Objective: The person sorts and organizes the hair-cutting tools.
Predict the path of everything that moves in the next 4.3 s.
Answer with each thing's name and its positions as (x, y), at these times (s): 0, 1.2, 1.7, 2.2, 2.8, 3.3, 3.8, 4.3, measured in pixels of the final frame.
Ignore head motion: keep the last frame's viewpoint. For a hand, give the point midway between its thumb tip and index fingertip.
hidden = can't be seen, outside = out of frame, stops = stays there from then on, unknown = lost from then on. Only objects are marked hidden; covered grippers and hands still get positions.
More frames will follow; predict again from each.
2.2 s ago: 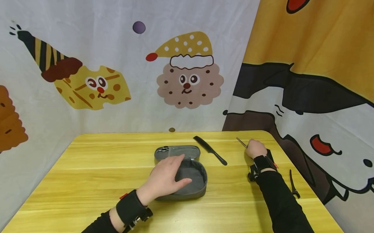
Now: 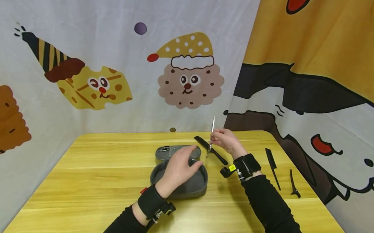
silver hair scissors: (211, 138) (196, 139) (195, 139) (194, 138) (192, 139) (186, 137) (177, 138) (168, 142)
left hand: (201, 155) (195, 151) (191, 148) (188, 147) (182, 147) (175, 145) (166, 145) (156, 147)
right hand: (212, 134) (199, 137) (198, 137) (198, 137) (196, 137) (200, 136) (204, 139) (205, 143)

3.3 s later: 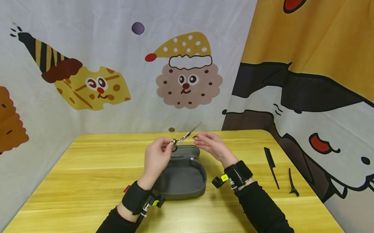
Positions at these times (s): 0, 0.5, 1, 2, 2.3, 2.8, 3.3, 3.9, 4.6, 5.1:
silver hair scissors: (184, 137) (176, 138) (166, 142) (158, 149) (154, 151) (150, 154) (147, 156) (144, 156) (144, 157) (147, 155)
gray zippered tool case: (178, 173) (178, 173) (178, 173) (178, 173) (178, 172) (178, 171) (177, 170) (177, 167) stops
left hand: (174, 145) (165, 145) (154, 147) (145, 151) (143, 153) (138, 156) (134, 157) (130, 157) (129, 157) (133, 153)
right hand: (199, 136) (203, 138) (204, 143) (199, 149) (199, 150) (198, 152) (199, 148) (198, 145) stops

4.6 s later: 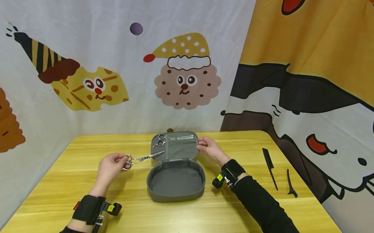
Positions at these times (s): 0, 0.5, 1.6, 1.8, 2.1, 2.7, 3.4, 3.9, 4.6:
silver hair scissors: (143, 159) (146, 156) (151, 154) (152, 154) stops
left hand: (127, 158) (131, 154) (140, 151) (142, 150) (142, 151) (143, 155) (148, 157) stops

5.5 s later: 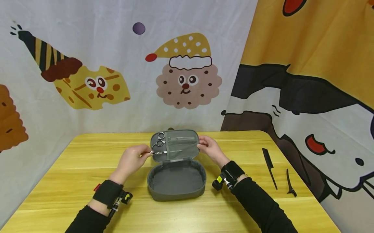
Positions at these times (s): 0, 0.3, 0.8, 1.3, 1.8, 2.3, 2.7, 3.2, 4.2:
silver hair scissors: (160, 153) (163, 152) (166, 153) (167, 153) (169, 153) (171, 155) stops
left hand: (152, 154) (156, 154) (159, 150) (160, 147) (159, 148) (161, 149) (160, 149) (156, 147) (153, 148)

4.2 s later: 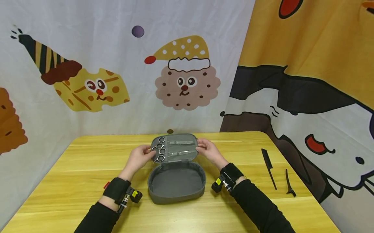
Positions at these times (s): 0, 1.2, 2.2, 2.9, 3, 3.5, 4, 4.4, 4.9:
wide black comb with handle: hidden (201, 144) (201, 144) (201, 144) (201, 144) (201, 144) (208, 149) stops
left hand: (153, 150) (156, 153) (155, 154) (155, 154) (155, 153) (151, 153) (154, 155) (160, 158) (168, 162)
right hand: (196, 145) (199, 151) (198, 153) (198, 153) (199, 152) (207, 146) (211, 150) (214, 153) (216, 153)

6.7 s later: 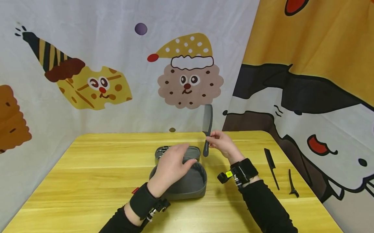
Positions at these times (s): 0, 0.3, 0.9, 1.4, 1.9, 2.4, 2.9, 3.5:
wide black comb with handle: (207, 130) (206, 130) (200, 134) (198, 138) (197, 139) (194, 142) (192, 147) (190, 150)
left hand: (194, 153) (191, 151) (186, 148) (186, 150) (186, 151) (184, 153) (181, 158) (179, 162)
right hand: (209, 138) (205, 137) (192, 142) (189, 146) (187, 149) (189, 151) (199, 154) (200, 163)

